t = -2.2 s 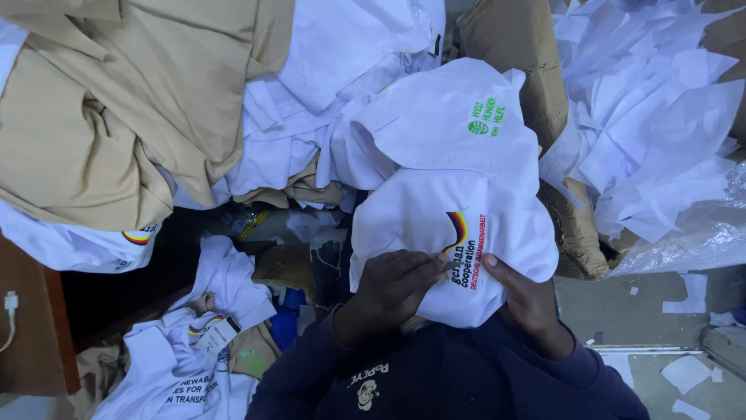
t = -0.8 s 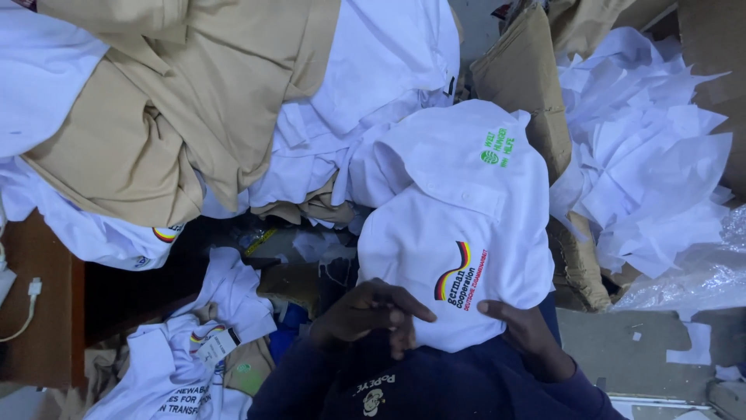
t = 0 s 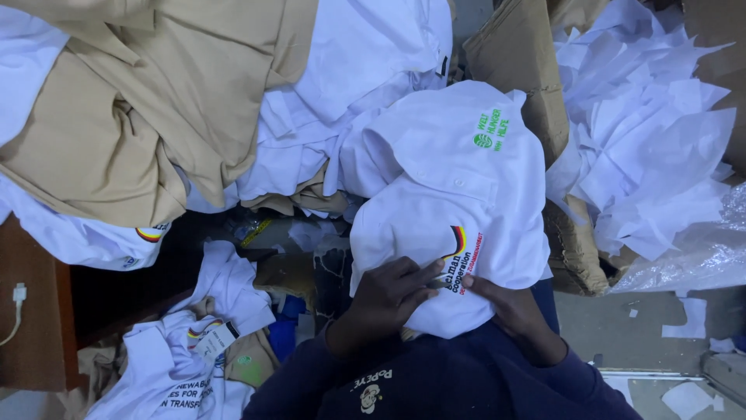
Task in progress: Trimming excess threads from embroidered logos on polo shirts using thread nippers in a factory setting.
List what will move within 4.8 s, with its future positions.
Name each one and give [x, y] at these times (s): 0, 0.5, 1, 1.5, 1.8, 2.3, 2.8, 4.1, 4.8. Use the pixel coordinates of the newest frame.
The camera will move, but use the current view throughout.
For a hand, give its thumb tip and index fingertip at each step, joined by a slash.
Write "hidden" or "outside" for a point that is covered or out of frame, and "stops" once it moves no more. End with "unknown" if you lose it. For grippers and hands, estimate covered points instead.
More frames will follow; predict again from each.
left hand: [435, 290]/[445, 262] [432, 295]/[444, 271] [431, 294]/[444, 272] [436, 293]/[450, 271] [435, 295]/[449, 270] [440, 290]/[449, 276] [438, 288]/[449, 273] [436, 328]/[444, 265] [405, 234]/[417, 231]
right hand: [465, 287]/[468, 249] [464, 284]/[463, 249] [463, 284]/[460, 252] [467, 283]/[463, 248] [465, 284]/[462, 246] [464, 282]/[463, 247] [466, 283]/[462, 249] [456, 295]/[462, 253] [522, 269]/[547, 208]

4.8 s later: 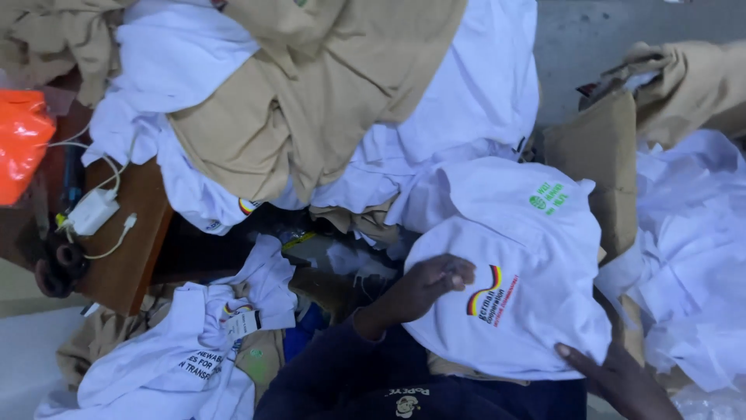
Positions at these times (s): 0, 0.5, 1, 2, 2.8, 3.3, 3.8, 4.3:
white polo shirt with green and German cooperation logos: [511, 262] [541, 219] stops
beige polo shirt with ADS Kenya logo: [305, 23] [297, 0] [256, 101] [396, 217] [428, 227] [439, 226] [451, 228] [454, 216]
small metal thread nippers: hidden hidden [328, 263] hidden hidden hidden [497, 332] [513, 310]
left hand: [463, 277]/[472, 279] [275, 13]/outside [361, 255]/[385, 256] [377, 182]/[390, 194] [427, 320]/[443, 297] [476, 292]/[492, 259] [520, 361]/[526, 312] [505, 317]/[518, 292]
right hand: [562, 348]/[595, 297] [592, 308]/[597, 318] [507, 320]/[511, 288] [494, 378]/[494, 356] [555, 311]/[584, 283] [557, 323]/[523, 290] [546, 300]/[536, 292] [548, 287]/[545, 290]

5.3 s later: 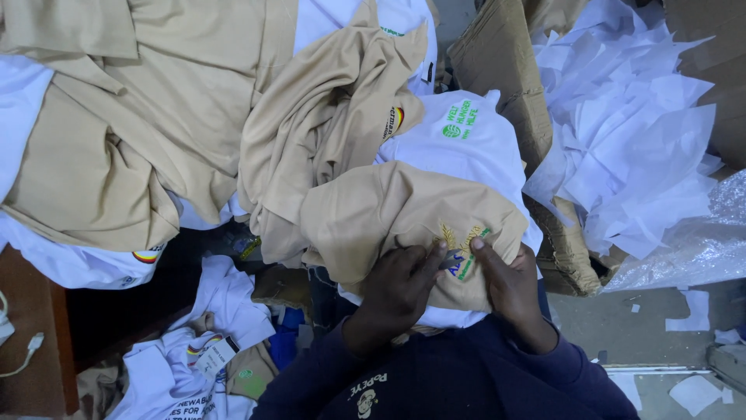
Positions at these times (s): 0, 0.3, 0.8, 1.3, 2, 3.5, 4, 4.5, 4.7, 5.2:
small metal thread nippers: [450, 261] [447, 262] [442, 262] [443, 265] [429, 263] [436, 257] [431, 254] [436, 252] stops
left hand: [442, 271]/[447, 244] [430, 278]/[451, 256] [440, 273]/[442, 246] [437, 276]/[441, 248] [420, 275]/[422, 244] [434, 270]/[432, 240] [429, 267]/[425, 244] [433, 267]/[430, 238] [432, 272]/[433, 242] [433, 265]/[434, 243]
right hand: [475, 235]/[471, 240] [474, 239]/[471, 244] [475, 241]/[470, 243] [475, 242]/[470, 242] [478, 251]/[475, 244] [481, 267]/[462, 230] [500, 252]/[465, 237] stops

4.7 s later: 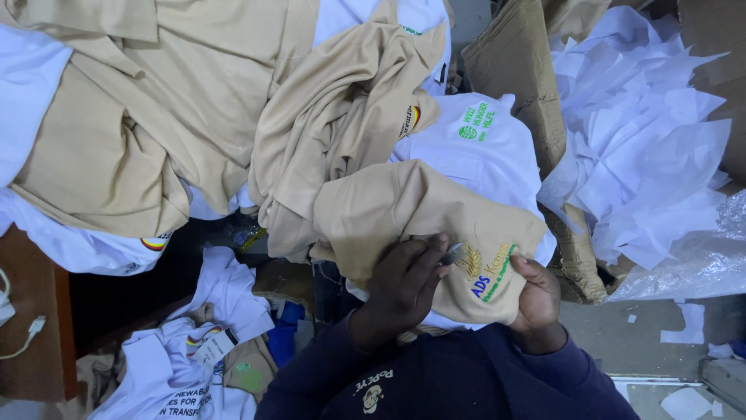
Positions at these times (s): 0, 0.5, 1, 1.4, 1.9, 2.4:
small metal thread nippers: [451, 253] [455, 252] [451, 251] [460, 268] stops
left hand: [449, 269]/[451, 240] [449, 262]/[453, 240] [443, 262]/[446, 241] [459, 278]/[464, 250] [461, 277]/[458, 250] [461, 275]/[463, 244]
right hand: [518, 254]/[482, 233] [514, 258]/[480, 236] [514, 260]/[480, 236] [513, 263]/[491, 233] stops

